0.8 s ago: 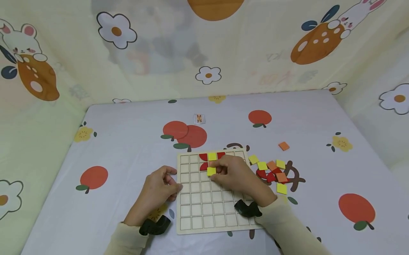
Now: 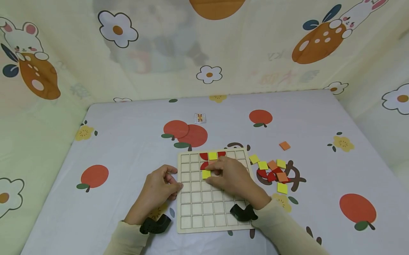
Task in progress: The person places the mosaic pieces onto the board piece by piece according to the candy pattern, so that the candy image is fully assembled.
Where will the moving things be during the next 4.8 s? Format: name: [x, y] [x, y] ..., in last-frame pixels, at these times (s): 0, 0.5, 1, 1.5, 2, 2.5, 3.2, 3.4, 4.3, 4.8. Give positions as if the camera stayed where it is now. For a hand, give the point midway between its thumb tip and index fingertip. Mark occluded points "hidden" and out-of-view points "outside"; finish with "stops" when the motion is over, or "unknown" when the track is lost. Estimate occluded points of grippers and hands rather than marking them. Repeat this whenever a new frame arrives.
orange square tile: [284, 146] [284, 146] [284, 146] [284, 146] [284, 146] [283, 145] [282, 145] [278, 142] [253, 146] [221, 169]
right hand: [212, 173] [211, 173] [212, 173] [213, 173] [217, 168] [276, 140] [286, 144] [282, 140] [257, 147] [227, 168]

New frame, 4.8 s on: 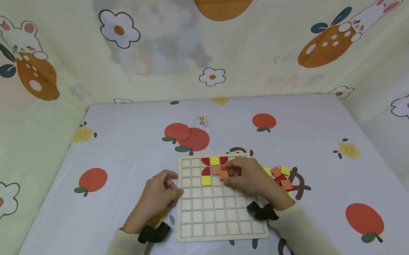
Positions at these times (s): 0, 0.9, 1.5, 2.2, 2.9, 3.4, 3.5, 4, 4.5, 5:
orange square tile: [224, 174] [217, 179] stops
yellow square tile: [257, 165] [257, 165] [257, 165] [257, 165] [256, 163] [254, 164] [254, 164] [231, 177] [229, 178] [227, 179]
right hand: [230, 173] [223, 178] [222, 179] [261, 162] [261, 160] [259, 163] [258, 164] [238, 177] [235, 179] [234, 179]

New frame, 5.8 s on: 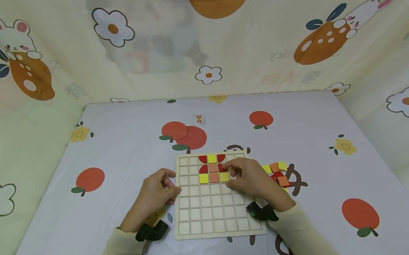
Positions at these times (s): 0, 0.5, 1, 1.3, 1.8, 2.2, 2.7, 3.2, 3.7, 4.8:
yellow square tile: [267, 169] [267, 169] [265, 168] [262, 167] [253, 165] [250, 165] [244, 164] [218, 174] [211, 183] [205, 188]
right hand: [232, 174] [269, 167] [269, 169] [265, 167] [256, 162] [254, 164] [249, 165] [222, 174] [217, 182] [211, 188]

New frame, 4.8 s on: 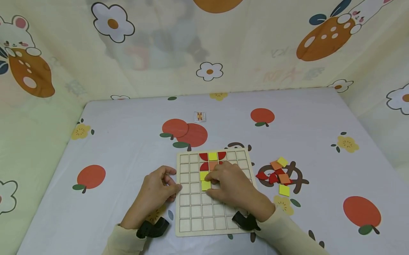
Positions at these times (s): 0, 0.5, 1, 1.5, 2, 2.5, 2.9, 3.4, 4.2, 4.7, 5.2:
yellow square tile: [282, 162] [282, 162] [282, 162] [282, 162] [280, 161] [262, 163] [233, 180] [228, 184] stops
right hand: [212, 185] [213, 184] [262, 160] [286, 162] [281, 164] [264, 166] [239, 181] [233, 184] [234, 183] [280, 163] [276, 166]

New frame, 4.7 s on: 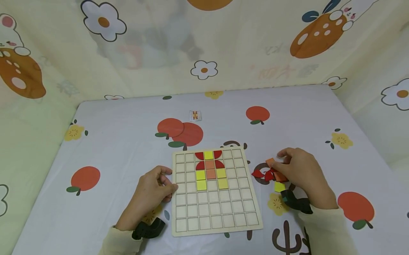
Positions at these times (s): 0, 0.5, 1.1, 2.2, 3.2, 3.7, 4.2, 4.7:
orange square tile: [270, 162] [267, 162] [252, 159] [227, 172] [213, 184] stops
right hand: [276, 160] [271, 164] [256, 157] [233, 171] [217, 183] [217, 183] [250, 167] [267, 173]

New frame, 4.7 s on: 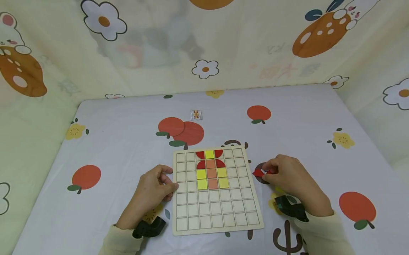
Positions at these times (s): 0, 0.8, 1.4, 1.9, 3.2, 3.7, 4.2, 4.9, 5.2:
red quarter-circle tile: [258, 173] [257, 173] [231, 187] [208, 194] [204, 196] stops
right hand: [267, 173] [262, 172] [240, 183] [218, 191] [213, 191] [211, 184] [255, 166] [280, 173] [280, 175]

